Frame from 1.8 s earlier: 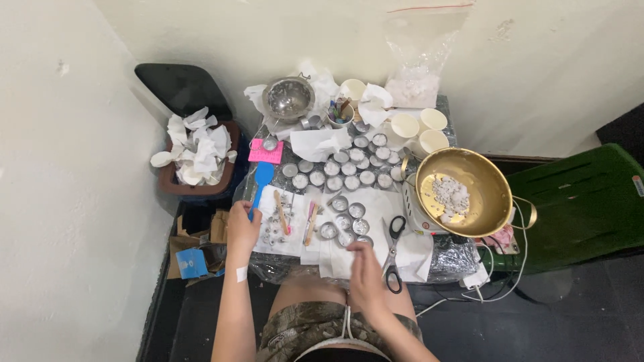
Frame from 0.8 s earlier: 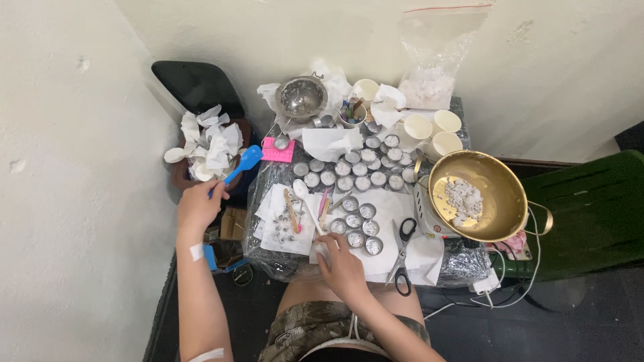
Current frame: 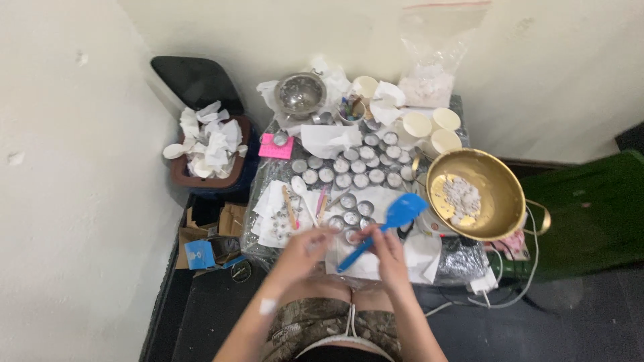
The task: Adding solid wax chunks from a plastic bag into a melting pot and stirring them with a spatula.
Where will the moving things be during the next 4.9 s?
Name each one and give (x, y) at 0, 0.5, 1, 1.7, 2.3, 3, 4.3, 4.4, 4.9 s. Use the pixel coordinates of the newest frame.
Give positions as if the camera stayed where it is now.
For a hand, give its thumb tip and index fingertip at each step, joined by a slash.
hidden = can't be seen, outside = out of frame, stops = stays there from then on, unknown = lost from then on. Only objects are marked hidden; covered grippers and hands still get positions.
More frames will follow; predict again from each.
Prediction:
blue silicone spatula: (382, 231) (453, 248) (452, 247) (452, 250) (446, 250) (441, 252) (507, 276) (525, 252) (525, 260)
left hand: (332, 241)/(337, 229) (278, 172)/(277, 171) (284, 171)/(285, 167) (267, 169)/(266, 167) (275, 177)/(271, 169) (288, 180)/(284, 170) (420, 326)/(423, 337) (410, 294)/(410, 294) (421, 172)/(419, 164)
right hand: (377, 233)/(365, 233) (451, 244)/(436, 240) (450, 242)/(433, 239) (451, 246)/(434, 242) (444, 245)/(428, 241) (442, 246)/(426, 237) (511, 287)/(506, 285) (525, 254)/(532, 255) (531, 253)/(532, 261)

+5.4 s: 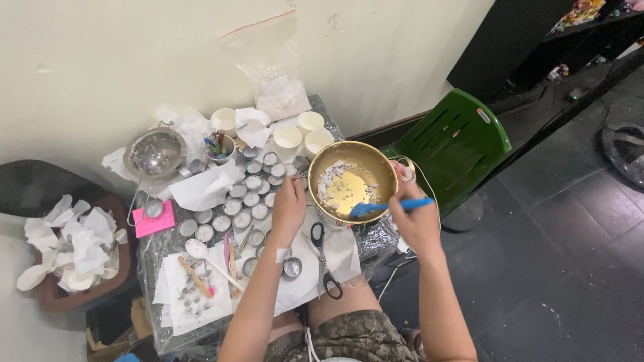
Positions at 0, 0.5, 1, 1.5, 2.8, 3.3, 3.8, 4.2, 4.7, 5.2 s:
blue silicone spatula: (390, 206) (369, 213) (355, 216) (371, 219) (390, 159) (378, 168) (389, 139) (368, 136) (404, 172) (409, 200)
right hand: (388, 198)/(393, 201) (372, 203)/(379, 208) (355, 209)/(367, 213) (370, 213)/(381, 216) (391, 150)/(394, 157) (376, 161)/(383, 165) (391, 121)/(390, 130) (373, 119)/(372, 128) (407, 162)/(404, 170) (414, 190)/(409, 197)

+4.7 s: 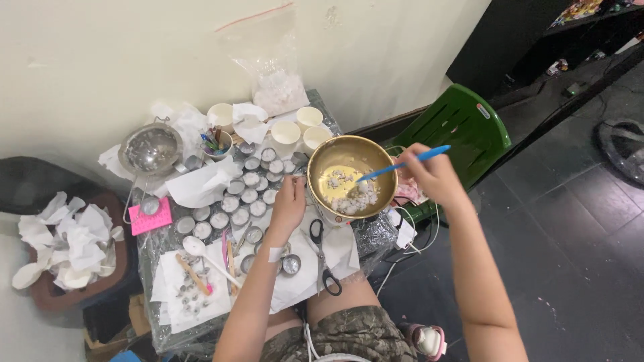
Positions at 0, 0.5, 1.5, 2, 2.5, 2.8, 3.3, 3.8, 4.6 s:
blue silicone spatula: (401, 166) (406, 195) (411, 182) (419, 190) (421, 188) (386, 190) (362, 196) (370, 192) (376, 187)
right hand: (404, 156)/(400, 164) (410, 185)/(406, 191) (415, 182)/(419, 176) (422, 186)/(424, 184) (427, 180)/(426, 184) (394, 192)/(397, 190) (368, 196)/(370, 195) (373, 190)/(378, 189) (387, 179)/(387, 177)

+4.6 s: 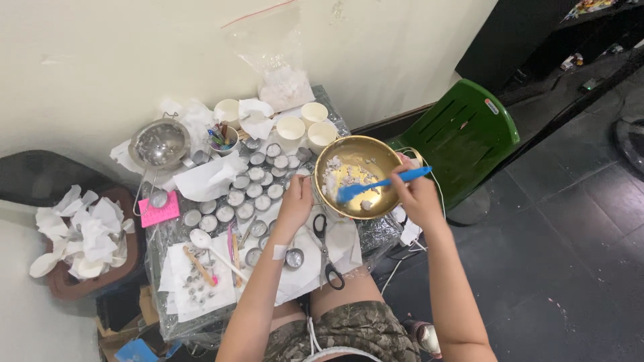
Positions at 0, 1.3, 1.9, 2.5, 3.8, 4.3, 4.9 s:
blue silicone spatula: (383, 183) (394, 199) (379, 182) (354, 171) (365, 167) (425, 172) (377, 189)
left hand: (308, 180)/(308, 182) (308, 183)/(306, 182) (312, 184)/(309, 183) (314, 186)/(308, 184) (317, 187)/(312, 186) (319, 188)/(313, 187) (311, 184)/(314, 187)
right hand: (395, 175)/(395, 173) (395, 190)/(398, 191) (381, 186)/(387, 185) (357, 167)/(364, 167) (367, 168)/(372, 167) (430, 170)/(434, 170) (384, 192)/(386, 191)

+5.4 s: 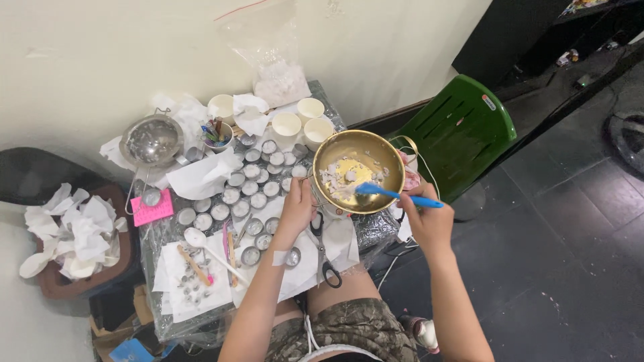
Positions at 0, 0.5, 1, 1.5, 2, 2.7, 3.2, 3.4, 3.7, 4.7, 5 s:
blue silicone spatula: (397, 196) (424, 190) (411, 170) (390, 185) (375, 189) (397, 213) (377, 183) (347, 193) (363, 173) (381, 199) (409, 197)
left hand: (308, 182)/(310, 184) (309, 183)/(311, 186) (310, 185)/(311, 185) (294, 180)/(303, 192) (293, 172)/(301, 187) (296, 171)/(297, 180) (298, 172)/(298, 182) (300, 175)/(299, 184) (301, 178)/(300, 189) stops
right hand: (404, 193)/(411, 193) (426, 185)/(431, 185) (414, 174)/(418, 169) (398, 195)/(397, 189) (375, 200)/(377, 195) (419, 205)/(407, 212) (380, 184)/(382, 182) (357, 195)/(357, 192) (363, 178)/(368, 174) (398, 194)/(394, 196) (419, 190)/(416, 191)

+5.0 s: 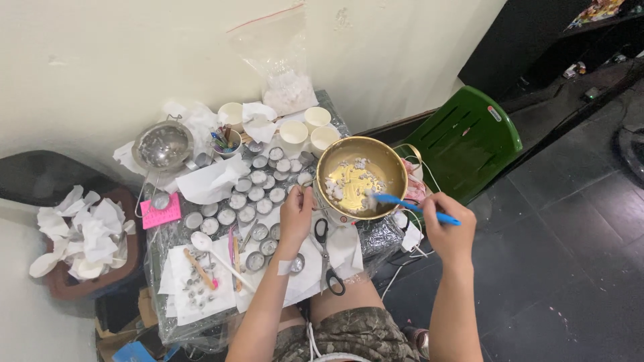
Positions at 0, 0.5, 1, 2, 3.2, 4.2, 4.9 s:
blue silicone spatula: (415, 208) (414, 191) (404, 201) (412, 205) (394, 199) (391, 201) (397, 186)
left hand: (309, 189)/(309, 199) (310, 197)/(320, 205) (320, 219)/(331, 227) (321, 223)/(335, 225) (323, 225)/(334, 228) stops
right hand: (424, 201)/(421, 202) (419, 193)/(429, 187) (411, 202)/(415, 200) (424, 199)/(425, 200) (407, 193)/(408, 197) (402, 199)/(405, 201) (411, 189)/(408, 190)

